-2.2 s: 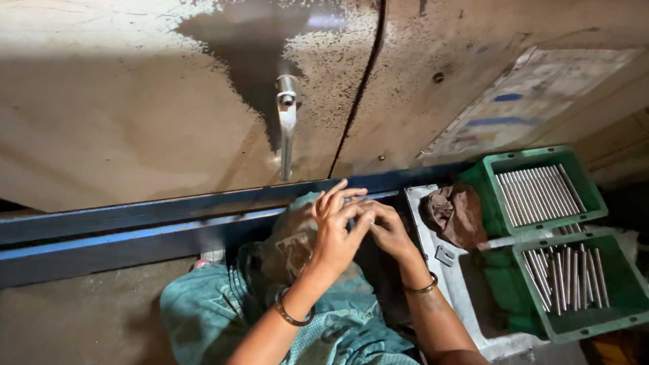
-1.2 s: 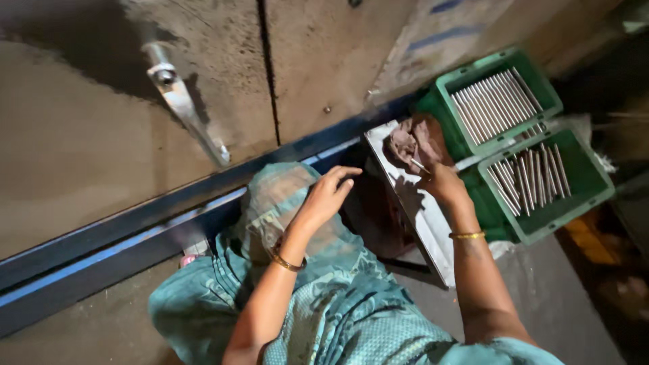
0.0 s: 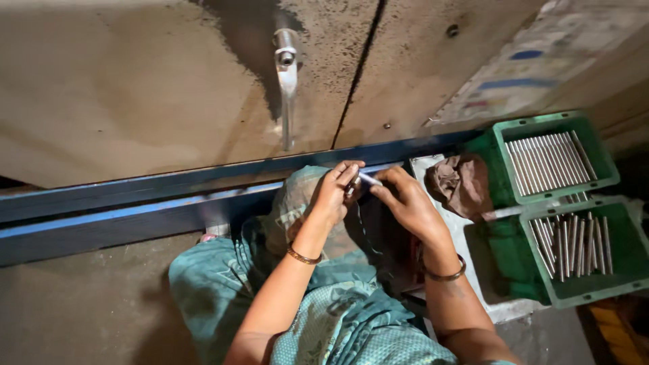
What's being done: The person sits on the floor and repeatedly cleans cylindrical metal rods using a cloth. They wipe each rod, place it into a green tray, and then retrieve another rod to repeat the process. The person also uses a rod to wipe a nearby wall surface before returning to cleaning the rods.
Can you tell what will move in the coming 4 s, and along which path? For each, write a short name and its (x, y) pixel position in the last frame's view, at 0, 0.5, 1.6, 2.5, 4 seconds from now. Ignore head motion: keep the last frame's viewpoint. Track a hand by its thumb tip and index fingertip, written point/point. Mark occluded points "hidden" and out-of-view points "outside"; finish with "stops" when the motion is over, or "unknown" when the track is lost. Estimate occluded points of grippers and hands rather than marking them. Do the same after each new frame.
steel rod: (370, 180) (355, 191) (362, 186) (359, 191) (498, 180)
left hand: (355, 166)/(363, 167) (351, 166)/(358, 166) (350, 163)/(356, 164) (353, 165)/(359, 167) (414, 204)/(418, 198)
right hand: (372, 190)/(375, 179) (361, 198)/(362, 191) (371, 194)/(369, 184) (367, 199)/(363, 195) (499, 193)/(500, 187)

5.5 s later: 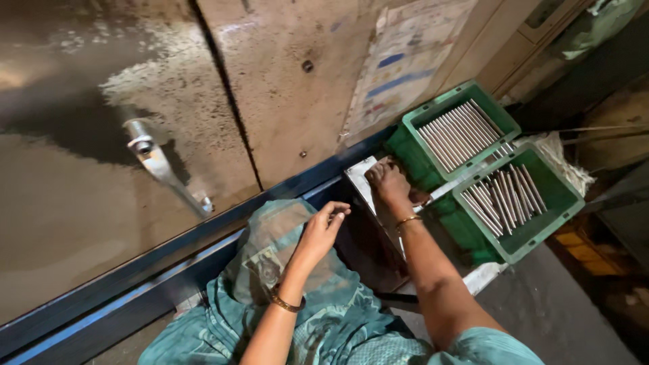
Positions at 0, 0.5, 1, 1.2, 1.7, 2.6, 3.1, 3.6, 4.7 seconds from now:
pinkish-brown cloth: (391, 177) (343, 188) (278, 254) (254, 266) (245, 255) (174, 323) (246, 263) (351, 223) (380, 223)
left hand: (342, 213)/(346, 206) (318, 198)/(304, 176) (250, 242)/(255, 224) (234, 246)/(245, 233) (235, 249)/(244, 229) (152, 309)/(147, 281) (259, 277)/(227, 237) (332, 270)/(323, 229) (344, 216)/(372, 205)
right hand: (373, 173)/(382, 162) (356, 166)/(349, 151) (256, 281)/(229, 232) (238, 302)/(220, 241) (222, 278)/(201, 243) (245, 257)/(227, 244) (253, 251)/(239, 217) (357, 189)/(347, 205) (502, 216)/(503, 217)

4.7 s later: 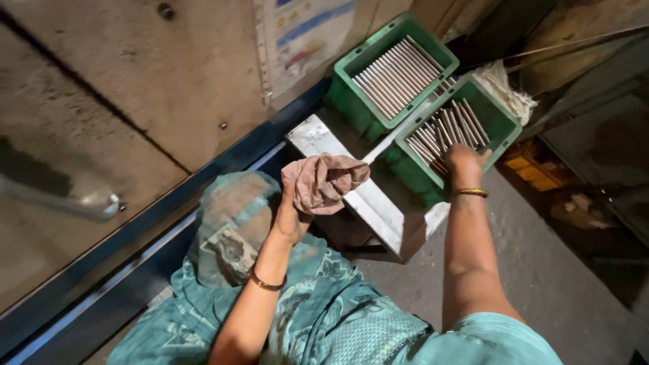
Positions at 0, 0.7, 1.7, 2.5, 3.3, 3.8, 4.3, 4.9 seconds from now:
steel rod: hidden (313, 116) (210, 211) (161, 223) (266, 151) (312, 109) (327, 102) (216, 189)
pinkish-brown cloth: (322, 181) (233, 207) (13, 350) (167, 282) (195, 227) (295, 128) (323, 160) (323, 160)
left hand: (283, 181)/(314, 164) (223, 194)/(238, 178) (104, 282)/(78, 274) (205, 247)/(205, 237) (221, 219)/(220, 202) (252, 200)/(266, 174) (270, 198)/(278, 181) (142, 253)/(207, 194)
right hand: (450, 152)/(451, 153) (350, 153)/(341, 147) (251, 224)/(261, 236) (199, 224)/(181, 211) (268, 152)/(259, 145) (298, 133)/(312, 114) (324, 113)/(325, 81) (229, 152)/(213, 134)

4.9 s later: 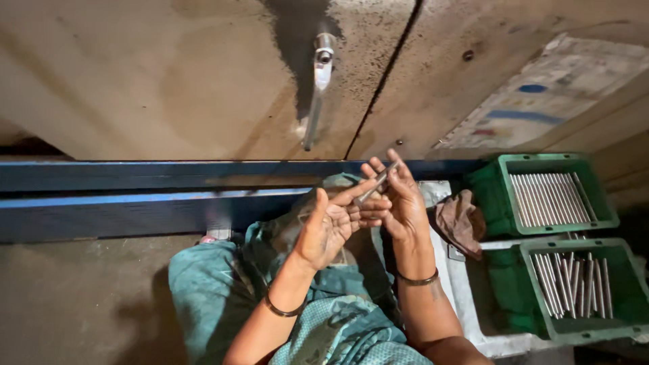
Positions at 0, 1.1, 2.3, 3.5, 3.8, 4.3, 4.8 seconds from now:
steel rod: (375, 186) (357, 184) (364, 173) (475, 54) outside outside outside
left hand: (318, 190)/(375, 184) (347, 204)/(363, 193) (338, 204)/(342, 196) (333, 108)/(320, 114) (348, 17)/outside outside outside
right hand: (397, 168)/(391, 150) (374, 173)/(362, 153) (370, 171)/(349, 183) (457, 56)/outside outside outside outside

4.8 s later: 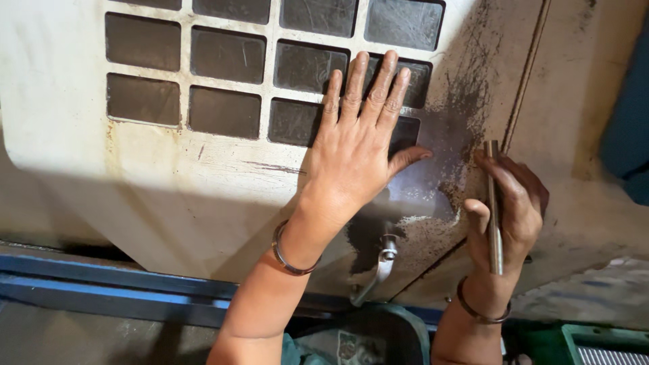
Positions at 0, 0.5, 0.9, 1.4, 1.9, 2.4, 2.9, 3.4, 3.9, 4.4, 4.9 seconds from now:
steel rod: (494, 207) (497, 208) (502, 205) (488, 291) (460, 289) (455, 298) (538, 259) (498, 225) stops
left hand: (430, 157)/(402, 69) (428, 156)/(404, 69) (415, 149)/(406, 80) (398, 266)/(406, 222) (397, 312)/(402, 299) (377, 282)/(383, 283) (363, 239)/(373, 233) (380, 124)/(348, 53) (387, 140)/(329, 46) (390, 144)/(332, 52) (386, 138)/(333, 52)
right hand: (460, 201)/(487, 161) (467, 198)/(489, 159) (480, 194)/(500, 157) (521, 302)/(469, 252) (493, 264)/(440, 263) (475, 285)/(432, 284) (536, 255)/(543, 224) (483, 210)/(496, 196) (489, 215)/(498, 199) stops

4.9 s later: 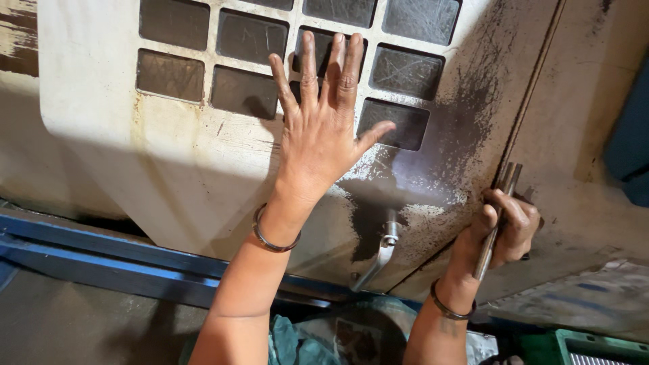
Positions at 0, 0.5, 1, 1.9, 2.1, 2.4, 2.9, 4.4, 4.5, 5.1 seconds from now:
left hand: (397, 129)/(353, 42) (400, 135)/(385, 56) (401, 139)/(386, 52) (398, 144)/(353, 49) (398, 147)/(358, 58) (395, 141)/(354, 60) (395, 128)/(377, 58) (393, 135)/(347, 99) (393, 135)/(351, 95) (394, 143)/(365, 104)

